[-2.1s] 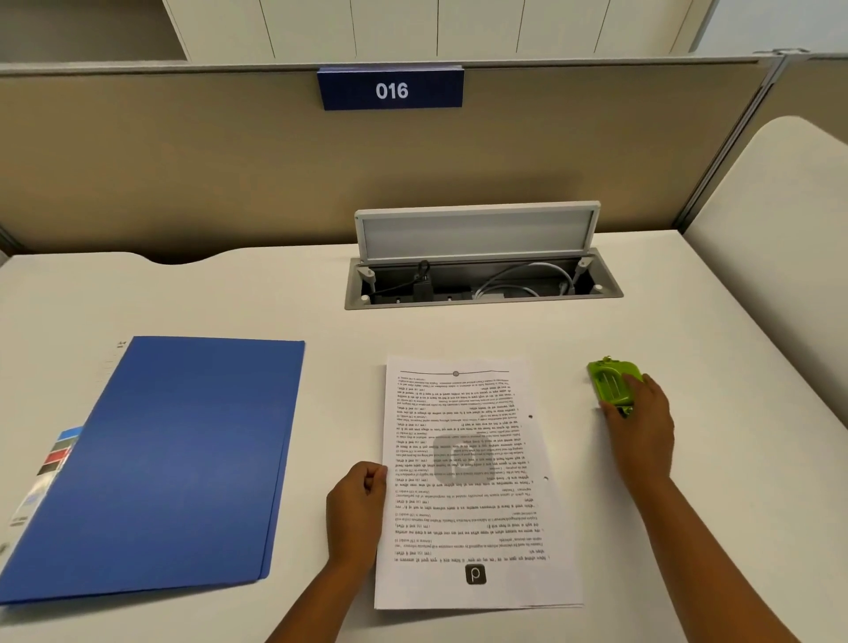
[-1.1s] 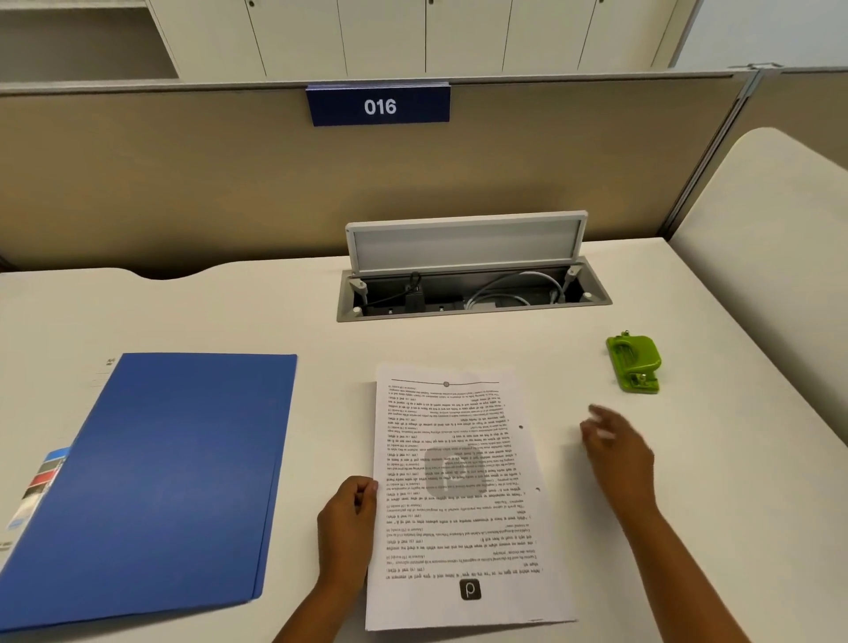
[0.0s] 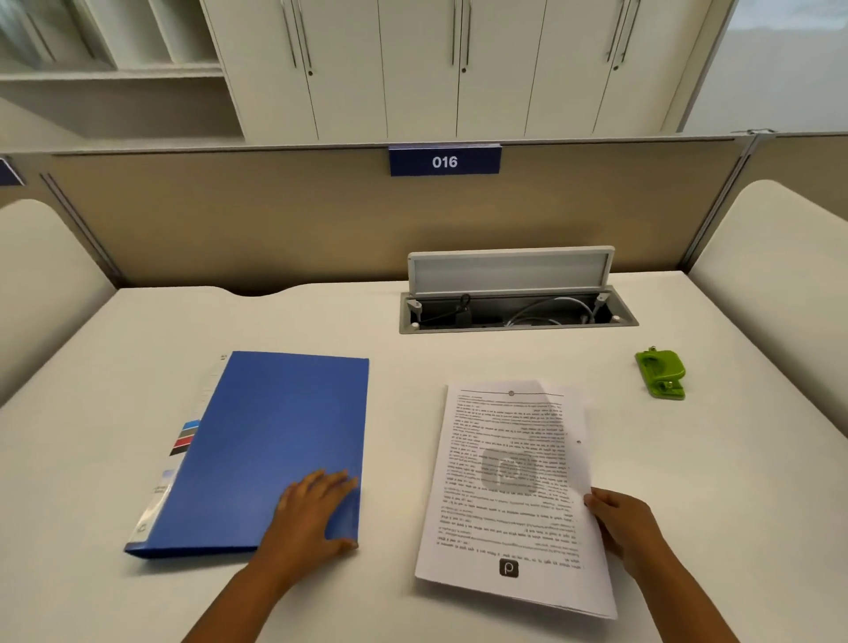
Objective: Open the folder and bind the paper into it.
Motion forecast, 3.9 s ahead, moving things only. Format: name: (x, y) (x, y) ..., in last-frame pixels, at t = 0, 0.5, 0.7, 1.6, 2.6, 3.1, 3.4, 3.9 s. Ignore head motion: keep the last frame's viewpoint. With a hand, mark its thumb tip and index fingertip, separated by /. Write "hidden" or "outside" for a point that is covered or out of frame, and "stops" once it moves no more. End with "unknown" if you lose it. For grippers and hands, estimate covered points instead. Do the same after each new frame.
blue ring binder: (265, 448) (267, 445) (288, 443) (316, 466) (320, 471) (326, 478) (327, 481) (319, 486)
stack of printed paper: (510, 477) (502, 487) (499, 474) (491, 496) (472, 465) (486, 484) (498, 468) (501, 463)
left hand: (360, 539)/(353, 476) (261, 520)/(262, 478) (260, 483)/(254, 452) (131, 534)/(36, 557) (352, 452)/(355, 460) (373, 465)/(368, 474) (380, 469)/(373, 477) (326, 400)/(326, 403)
right hand: (584, 501)/(578, 503) (580, 515)/(572, 512) (575, 502)/(568, 499) (551, 462)/(543, 466) (533, 465)/(523, 468) (548, 468)/(542, 468) (561, 437)/(555, 434) (535, 389)/(525, 390)

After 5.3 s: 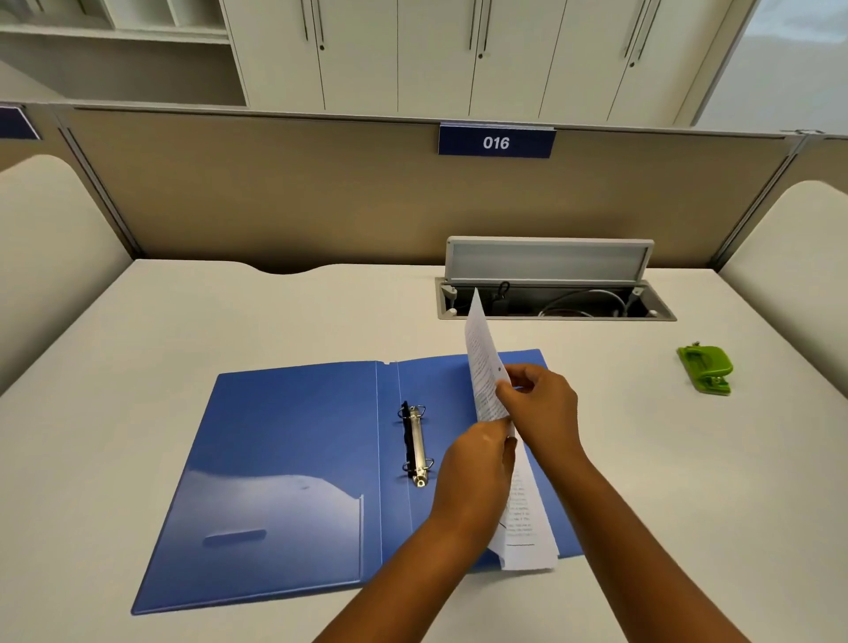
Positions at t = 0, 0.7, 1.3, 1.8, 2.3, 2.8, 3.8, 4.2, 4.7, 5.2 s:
stack of printed paper: (504, 437) (503, 419) (480, 401) (475, 398) (474, 398) (479, 399) (481, 436) (484, 436) stops
left hand: (515, 427)/(515, 424) (407, 465)/(405, 453) (406, 474)/(406, 470) (403, 473)/(404, 466) (401, 471)/(403, 466) (401, 472)/(403, 464) (397, 470)/(403, 464) (392, 471)/(400, 472) (398, 475)/(397, 463) (403, 476)/(402, 465)
right hand: (501, 377)/(504, 364) (444, 400)/(441, 400) (439, 457)/(430, 434) (444, 474)/(421, 435) (442, 461)/(420, 430) (447, 470)/(427, 439) (433, 516)/(430, 489) (423, 459)/(426, 452) (418, 449)/(428, 449) (441, 468)/(436, 455)

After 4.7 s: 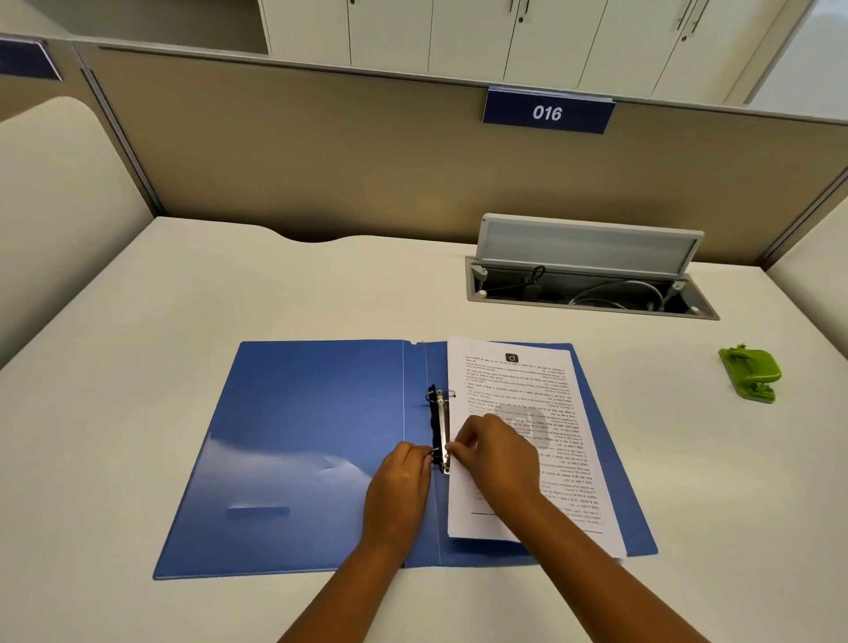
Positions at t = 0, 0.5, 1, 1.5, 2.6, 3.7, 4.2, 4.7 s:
stack of printed paper: (523, 431) (523, 426) (523, 428) (523, 428) (524, 429) (450, 434) stops
left hand: (424, 460)/(422, 447) (429, 461)/(428, 450) (434, 477)/(431, 452) (435, 480)/(437, 453) (440, 462)/(433, 433) (323, 422)/(359, 424) unknown
right hand: (448, 436)/(457, 437) (469, 457)/(464, 443) (464, 479)/(461, 444) (453, 480)/(461, 437) (531, 503)/(576, 471) (314, 541)/(313, 470) (535, 505)/(573, 462) (559, 518)/(575, 495)

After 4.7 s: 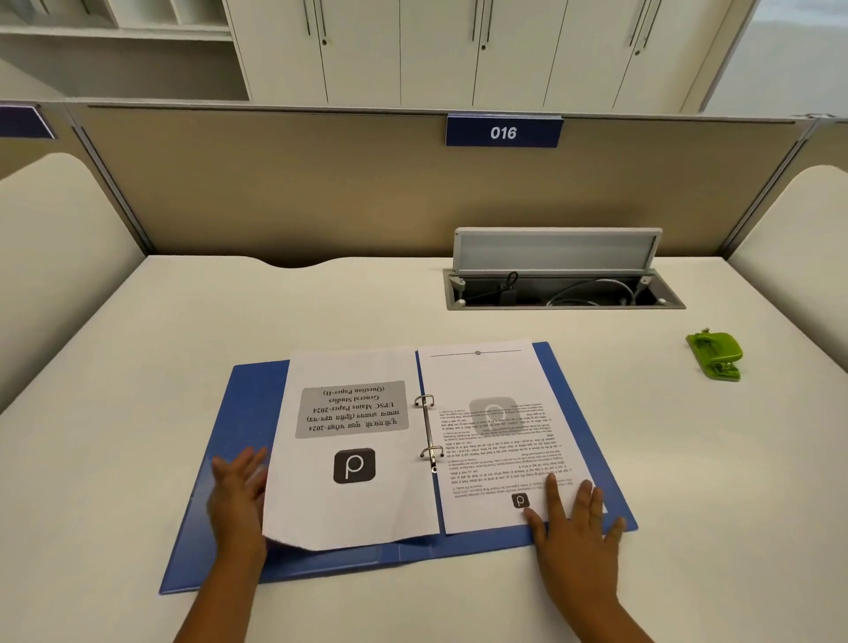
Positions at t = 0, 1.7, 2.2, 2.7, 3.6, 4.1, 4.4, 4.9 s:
stack of printed paper: (431, 437) hidden (429, 442) (429, 441) (414, 443) (428, 432) (432, 435) (428, 439)

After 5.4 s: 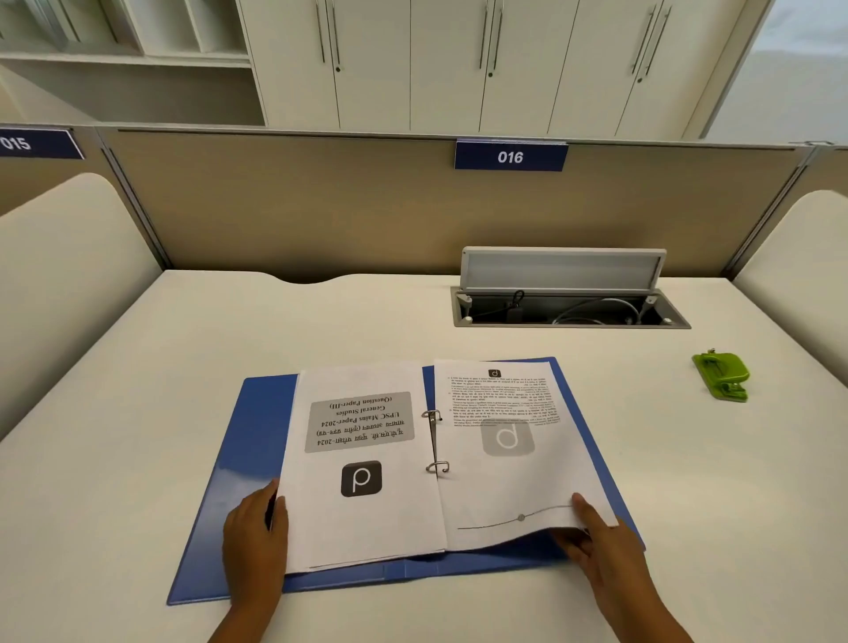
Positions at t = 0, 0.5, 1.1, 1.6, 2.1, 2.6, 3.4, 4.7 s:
stack of printed paper: (436, 453) (369, 451) (352, 450) (357, 454) (354, 454) (354, 454) (355, 453) (433, 452)
left hand: (280, 503)/(270, 490) (265, 504)/(265, 486) (239, 506)/(247, 484) (245, 502)/(251, 485) (253, 500)/(252, 486) (247, 507)/(251, 489) (245, 503)/(250, 485) (251, 507)/(255, 490)
right hand: (569, 499)/(570, 507) (397, 456)/(394, 453) (300, 532)/(304, 554) (335, 531)/(360, 504) (374, 534)/(434, 484) (300, 573)/(327, 540) (315, 516)/(320, 511) (583, 506)/(617, 505)

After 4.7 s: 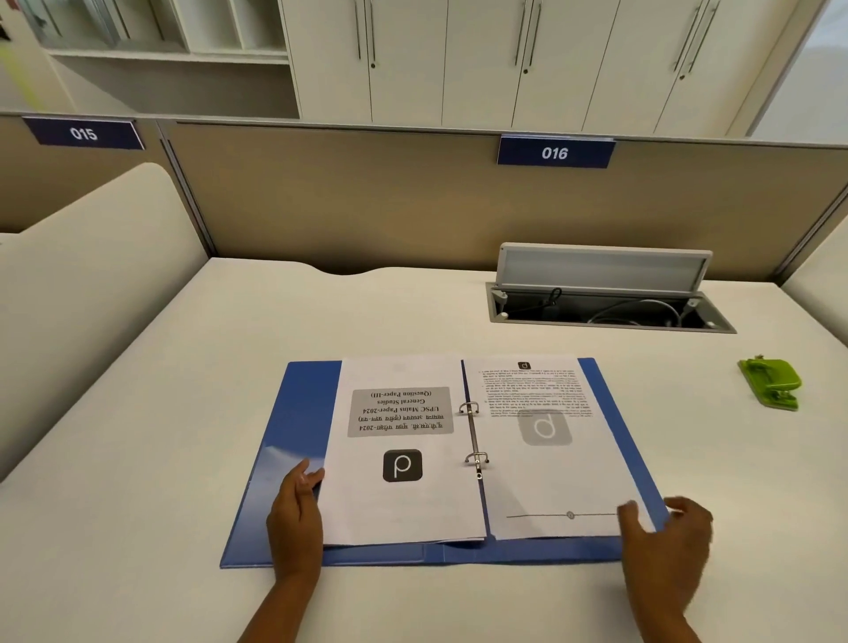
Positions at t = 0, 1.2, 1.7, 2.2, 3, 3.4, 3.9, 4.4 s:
left hand: (300, 484)/(302, 469) (299, 471)/(284, 456) (301, 477)/(290, 458) (302, 476)/(291, 459) (296, 481)/(292, 461) (293, 471)/(293, 456) (296, 484)/(293, 467) (297, 478)/(294, 463)
right hand: (627, 504)/(662, 505) (393, 477)/(391, 483) (585, 493)/(587, 503) (601, 498)/(622, 498) (337, 518)/(338, 502) (383, 474)/(395, 490) (526, 463)/(526, 475) (627, 494)/(624, 509)

